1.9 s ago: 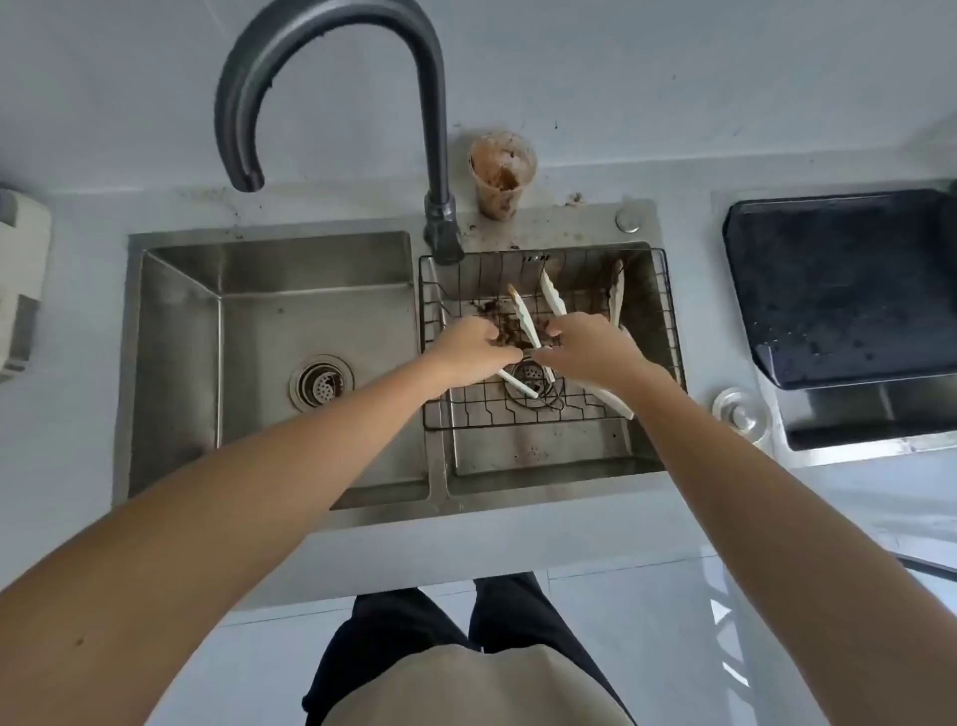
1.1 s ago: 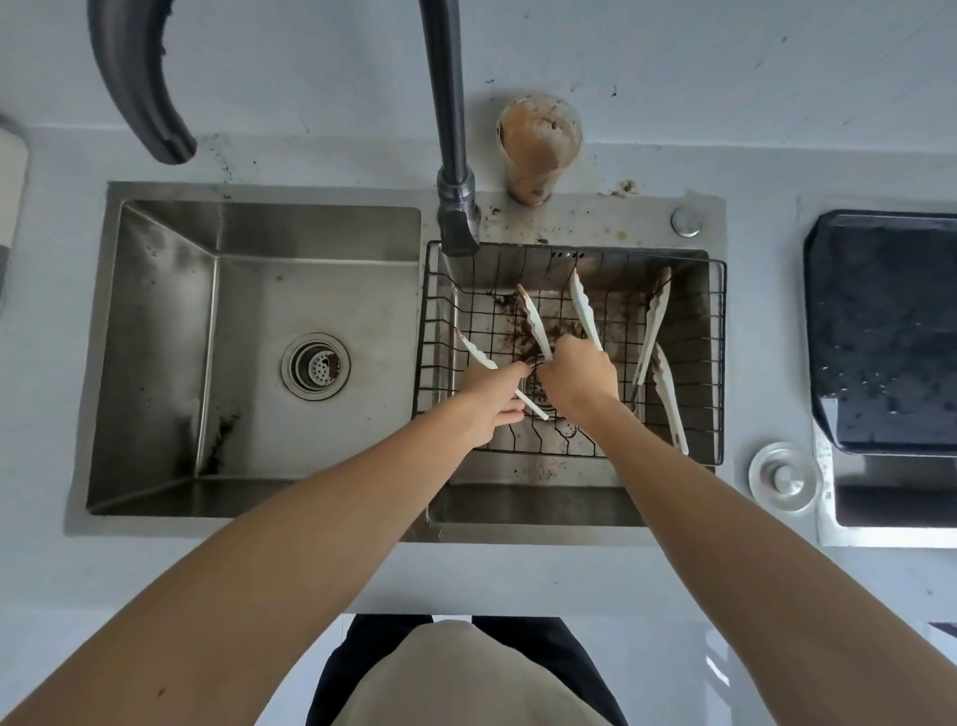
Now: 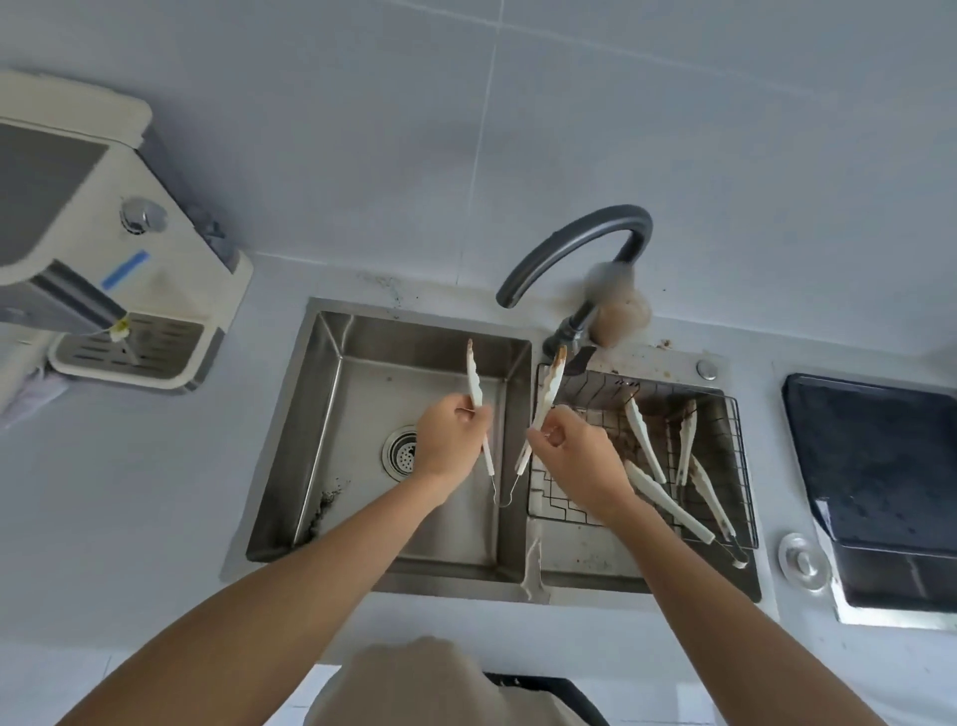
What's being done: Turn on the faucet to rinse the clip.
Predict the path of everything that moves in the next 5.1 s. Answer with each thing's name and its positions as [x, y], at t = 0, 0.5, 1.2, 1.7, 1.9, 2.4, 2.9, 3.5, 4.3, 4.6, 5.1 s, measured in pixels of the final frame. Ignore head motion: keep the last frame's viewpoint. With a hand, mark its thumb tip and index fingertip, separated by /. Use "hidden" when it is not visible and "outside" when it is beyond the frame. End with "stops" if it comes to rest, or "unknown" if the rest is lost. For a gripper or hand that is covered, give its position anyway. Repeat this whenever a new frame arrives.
white tongs with metal hinge: [508, 415] [484, 404] [507, 401] [516, 403] [521, 400] [525, 394] [535, 408] [523, 410] [528, 412] [524, 401] [522, 402]
left hand: [484, 409]/[490, 419] [449, 400]/[454, 418] [476, 395]/[482, 401] [486, 398]/[492, 407] [489, 399]/[497, 411] [507, 398]/[511, 402] [507, 380]/[511, 379] [482, 363]/[485, 366] [498, 368]/[494, 358] [472, 347]/[486, 355] [476, 341]/[493, 347]
right hand: [532, 429]/[543, 438] [578, 345]/[582, 335] [593, 363]/[588, 365] [587, 363]/[588, 376] [593, 369]/[589, 380] [561, 386]/[516, 436] [548, 418]/[531, 452] [537, 430]/[522, 449] [542, 429]/[535, 450] [544, 412]/[534, 448] [541, 411]/[532, 446]

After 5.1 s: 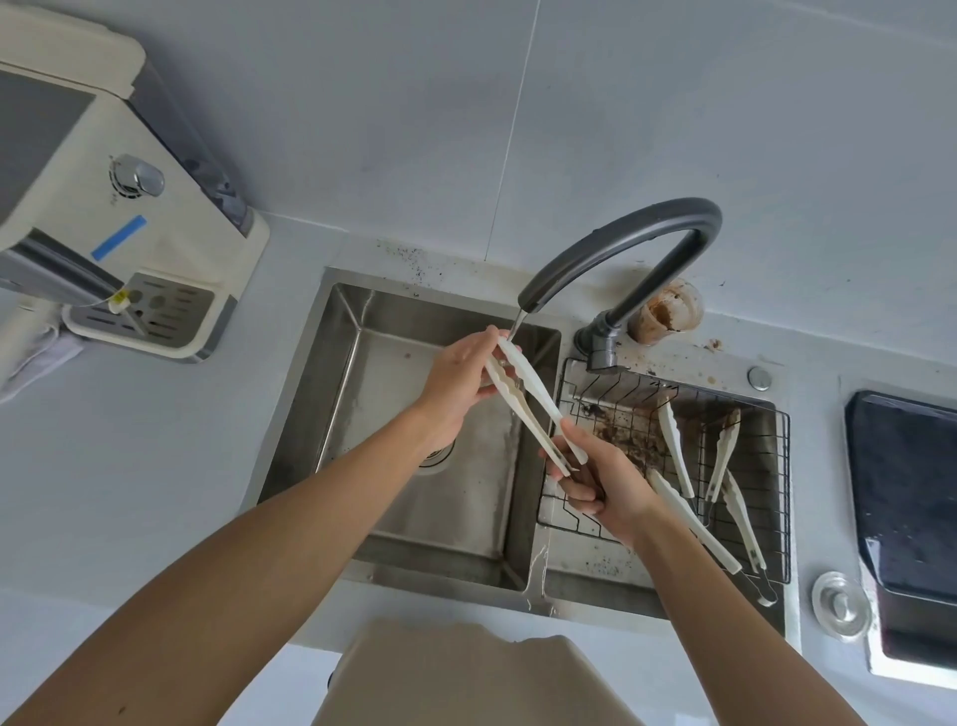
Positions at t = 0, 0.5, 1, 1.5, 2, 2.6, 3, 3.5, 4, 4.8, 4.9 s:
white tongs with metal hinge: [540, 412] [540, 401] [543, 399] [557, 399] [544, 394] [557, 392] [541, 408] [527, 373] [543, 384] [553, 392] [553, 393]
left hand: [495, 337]/[515, 344] [508, 331]/[516, 340] [515, 342]/[515, 357] [509, 371]/[509, 368] [494, 329]/[517, 354] [499, 328]/[523, 351] [484, 339]/[507, 351] [511, 329]/[506, 315] [490, 325]/[505, 330] [506, 334]/[516, 334] [502, 335]/[512, 337]
right hand: [560, 423]/[547, 458] [558, 428]/[564, 446] [545, 426]/[570, 424] [551, 443]/[582, 428] [570, 421]/[568, 472] [591, 401]/[583, 456] [566, 420]/[556, 448] [543, 398]/[544, 416] [558, 413]/[581, 398] [573, 418]/[558, 447] [576, 415]/[557, 448]

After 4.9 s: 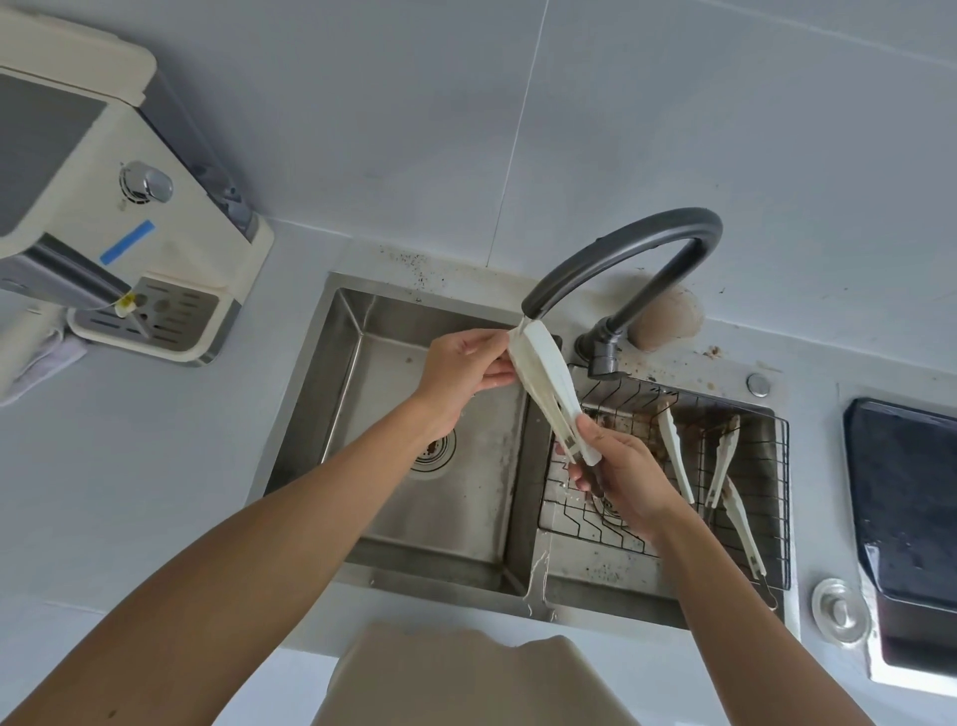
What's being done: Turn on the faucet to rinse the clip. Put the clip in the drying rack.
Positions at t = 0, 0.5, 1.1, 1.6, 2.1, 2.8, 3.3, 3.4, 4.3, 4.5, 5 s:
white tongs with metal hinge: [555, 398] [543, 394] [559, 414] [579, 417] [649, 482] [623, 477] [628, 456] stops
white tongs with metal hinge: [736, 528] [736, 528] [736, 528] [736, 528] [736, 528] [722, 528] [718, 500] [648, 456] [547, 412] [552, 418] [544, 414]
left hand: [505, 341]/[514, 343] [508, 333]/[511, 338] [522, 377]/[541, 386] [535, 370]/[555, 390] [644, 492]/[633, 489] [625, 482]/[595, 457] [615, 463]/[615, 465] [586, 440]/[591, 445] [509, 382]/[517, 368] [507, 366]/[518, 371] [501, 367]/[514, 366]
right hand: [578, 420]/[559, 453] [558, 413]/[546, 436] [564, 461]/[580, 445] [575, 446]/[607, 437] [632, 513]/[668, 521] [707, 541]/[754, 550] [712, 525]/[733, 546] [661, 490]/[661, 508] [565, 429]/[544, 459] stops

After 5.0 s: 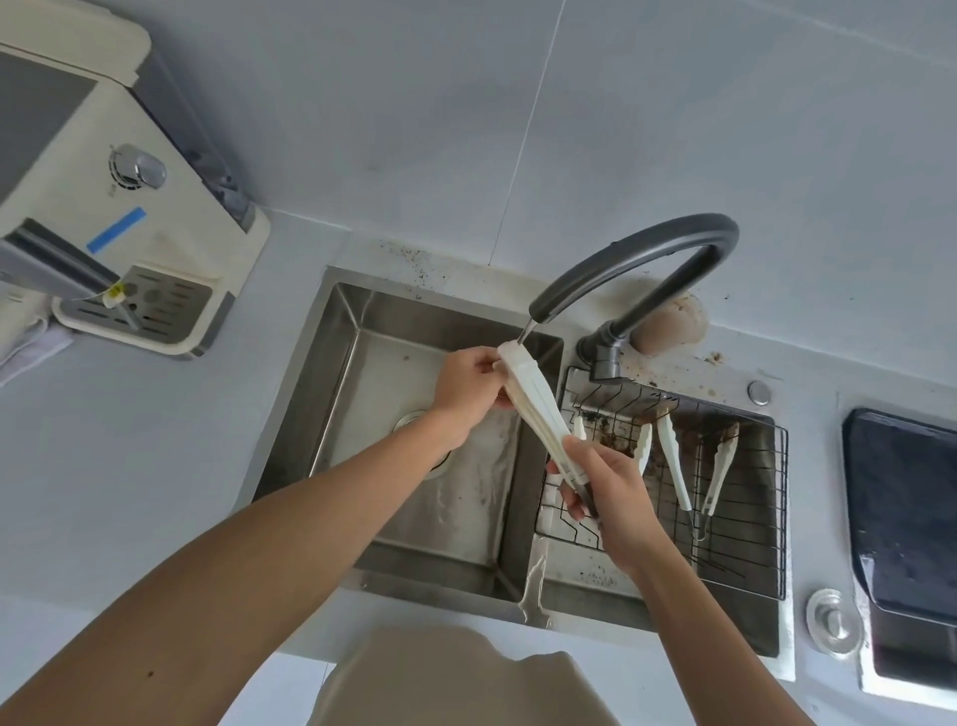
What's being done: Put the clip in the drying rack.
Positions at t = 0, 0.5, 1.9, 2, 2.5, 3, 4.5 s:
white tongs with metal hinge: [546, 419] [552, 407] [548, 404] [545, 401] [550, 400] [544, 392] [579, 392]
left hand: [503, 370]/[516, 369] [498, 342]/[512, 353] [493, 356]/[508, 361] [498, 351]/[513, 358] [512, 369]/[518, 359] [486, 337]/[503, 355] [514, 375]/[518, 378]
right hand: [567, 443]/[549, 465] [576, 416]/[554, 438] [537, 451]/[576, 420] [545, 440]/[574, 423] [582, 424]/[560, 466] [583, 403]/[571, 459] [627, 391]/[647, 457]

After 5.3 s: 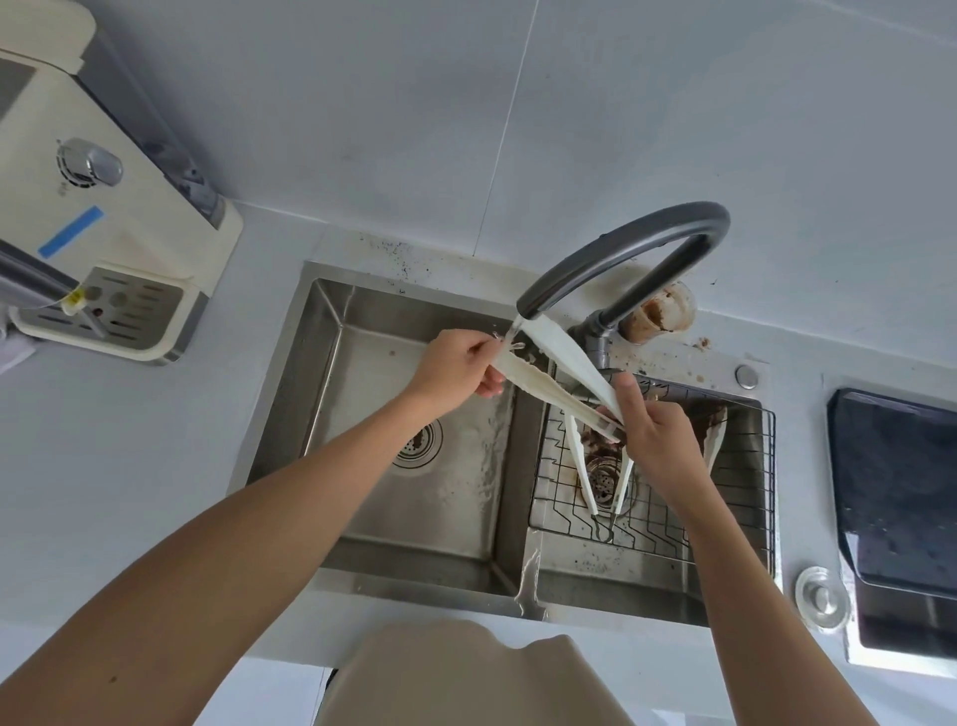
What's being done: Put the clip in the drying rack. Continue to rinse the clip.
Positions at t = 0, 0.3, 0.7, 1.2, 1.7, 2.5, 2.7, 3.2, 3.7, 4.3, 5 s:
white tongs with metal hinge: [568, 383] [566, 387] [528, 416] [517, 415] [514, 417] [518, 380] [521, 377] [539, 386] [542, 367] [629, 473] [616, 463]
left hand: [496, 346]/[506, 360] [501, 377]/[509, 361] [508, 341]/[511, 331] [490, 361]/[492, 350] [468, 317]/[486, 336] [470, 308]/[489, 324] [490, 318]/[509, 326] [491, 327]/[507, 327] [479, 324]/[495, 320] [616, 452]/[592, 443] [599, 471]/[592, 462]
right hand: [619, 376]/[615, 445] [621, 383]/[607, 449] [574, 405]/[534, 463] [551, 412]/[528, 472] [555, 405]/[548, 456] [549, 409]/[551, 447] [547, 411]/[545, 435] [550, 426]/[564, 414] [583, 399]/[602, 386] [615, 505]/[646, 521] [665, 483]/[702, 488]

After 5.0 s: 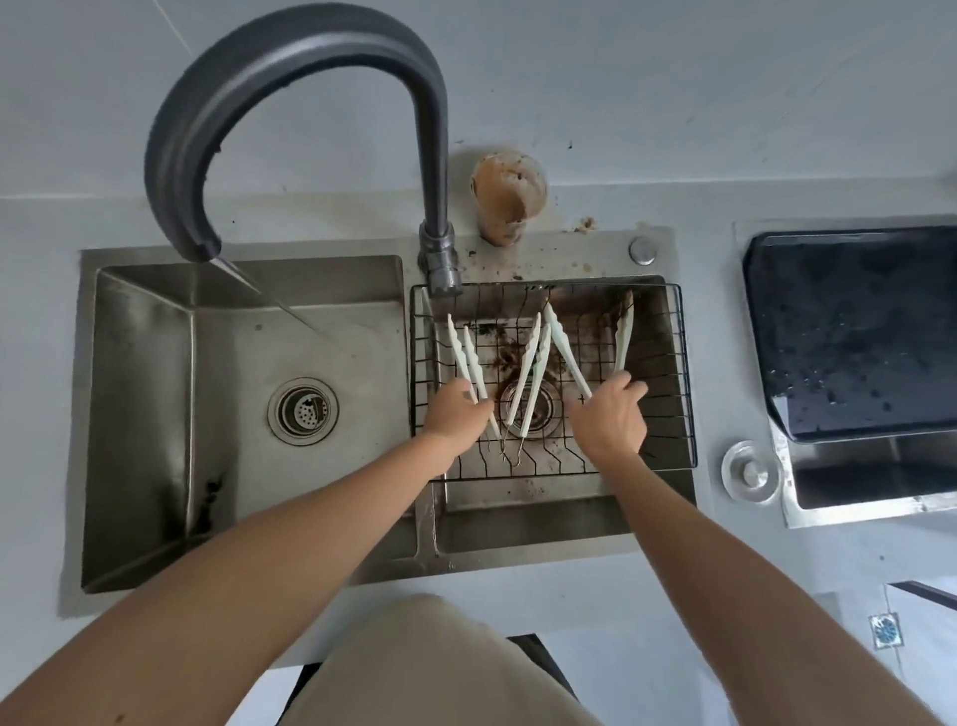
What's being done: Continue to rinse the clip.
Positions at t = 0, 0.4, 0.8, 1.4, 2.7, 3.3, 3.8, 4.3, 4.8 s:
white tongs with metal hinge: [597, 350] [597, 352] [571, 368] [356, 375] [354, 367] [341, 371] [343, 362] [343, 369] [320, 361]
left hand: [485, 402]/[480, 393] [491, 407]/[494, 401] [509, 370]/[502, 371] [311, 327]/[335, 318] [285, 287]/[315, 291] [261, 268]/[305, 286] [253, 268]/[296, 278] [278, 286]/[312, 296] [285, 334]/[284, 304]
right hand: [571, 393]/[613, 389] [577, 389]/[625, 381] [555, 415]/[578, 417] [366, 418]/[372, 443] [368, 400]/[361, 414] [375, 388]/[340, 428] [384, 379]/[340, 421] [374, 390]/[337, 427] [322, 384]/[340, 416]

